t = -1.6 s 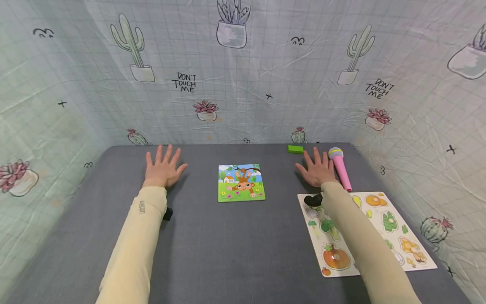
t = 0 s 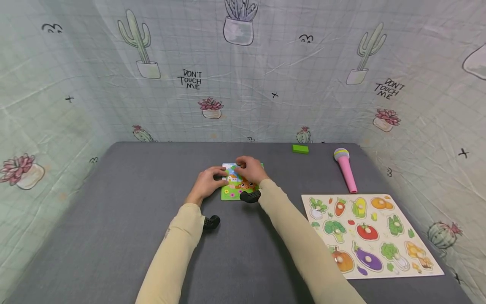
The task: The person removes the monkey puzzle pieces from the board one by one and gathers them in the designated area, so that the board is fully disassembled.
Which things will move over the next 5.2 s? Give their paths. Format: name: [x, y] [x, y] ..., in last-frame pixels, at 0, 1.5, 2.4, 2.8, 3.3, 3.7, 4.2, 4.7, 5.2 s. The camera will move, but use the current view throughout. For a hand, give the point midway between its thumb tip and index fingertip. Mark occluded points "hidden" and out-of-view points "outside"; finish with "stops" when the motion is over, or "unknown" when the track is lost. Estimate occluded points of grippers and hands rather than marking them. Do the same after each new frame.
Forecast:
sky and leaves corner puzzle piece: [230, 169] [230, 169] [233, 165] [258, 158] [276, 160] [272, 161] stops
right hand: [233, 165] [233, 169] [232, 165] [258, 156] [277, 158] [273, 161] [273, 165] [272, 164] [268, 161]

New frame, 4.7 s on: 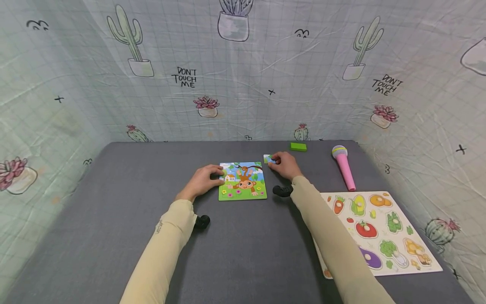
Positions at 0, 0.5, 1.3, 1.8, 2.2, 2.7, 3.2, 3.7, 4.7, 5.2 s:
monkey tail edge puzzle piece: [241, 168] [241, 168] [241, 168] [241, 168] [241, 168] [241, 168] [241, 168] [240, 169] [239, 166] [260, 157]
right hand: [269, 162] [266, 160] [236, 168] [233, 171] [233, 171] [234, 169] [240, 169] [240, 170] [239, 169] [259, 159]

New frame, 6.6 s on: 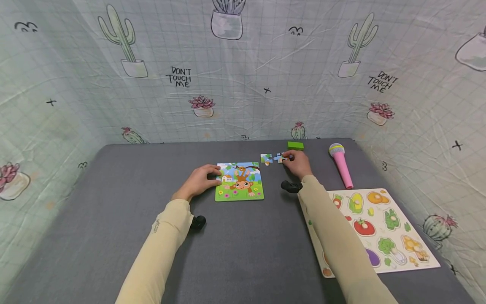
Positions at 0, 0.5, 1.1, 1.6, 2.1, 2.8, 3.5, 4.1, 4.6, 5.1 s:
right hand: [282, 159] [283, 160] [283, 160] [269, 158] [249, 170] [245, 173] [244, 174] [243, 175] [246, 170] [253, 167]

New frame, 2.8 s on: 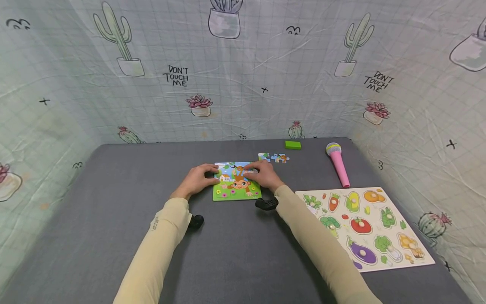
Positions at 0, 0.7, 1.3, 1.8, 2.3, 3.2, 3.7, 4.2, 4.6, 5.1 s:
tree branch corner puzzle piece: [248, 169] [248, 169] [247, 169] [248, 167] [257, 165] [279, 158] [296, 156] stops
right hand: [242, 173] [242, 174] [241, 174] [243, 170] [251, 167] [276, 157] [294, 155] [297, 156] [297, 157] [296, 160]

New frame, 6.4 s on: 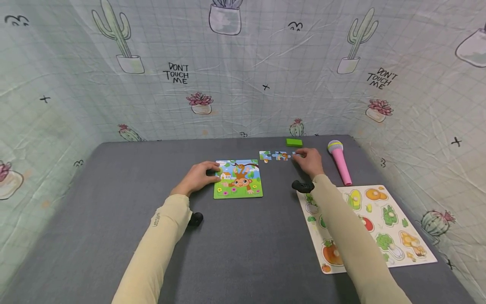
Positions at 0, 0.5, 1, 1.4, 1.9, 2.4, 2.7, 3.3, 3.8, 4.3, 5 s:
little house edge puzzle piece: [225, 177] [225, 177] [225, 177] [225, 177] [225, 177] [225, 176] [226, 175] [235, 174] [253, 168] [268, 166] [267, 166]
right hand: [293, 154] [247, 161] [225, 175] [224, 177] [224, 177] [222, 179] [224, 177] [230, 175] [248, 168] [268, 164] [267, 166]

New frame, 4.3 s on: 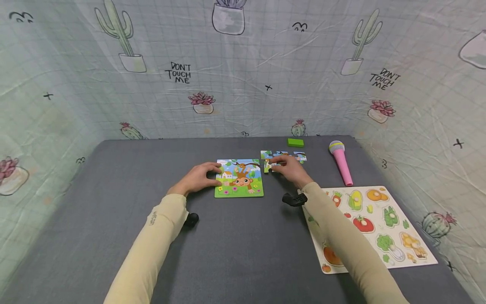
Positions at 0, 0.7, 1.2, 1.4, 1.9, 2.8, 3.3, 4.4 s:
right hand: [269, 165] [268, 167] [270, 167] [269, 168] [269, 168] [260, 163] [244, 169] [243, 172]

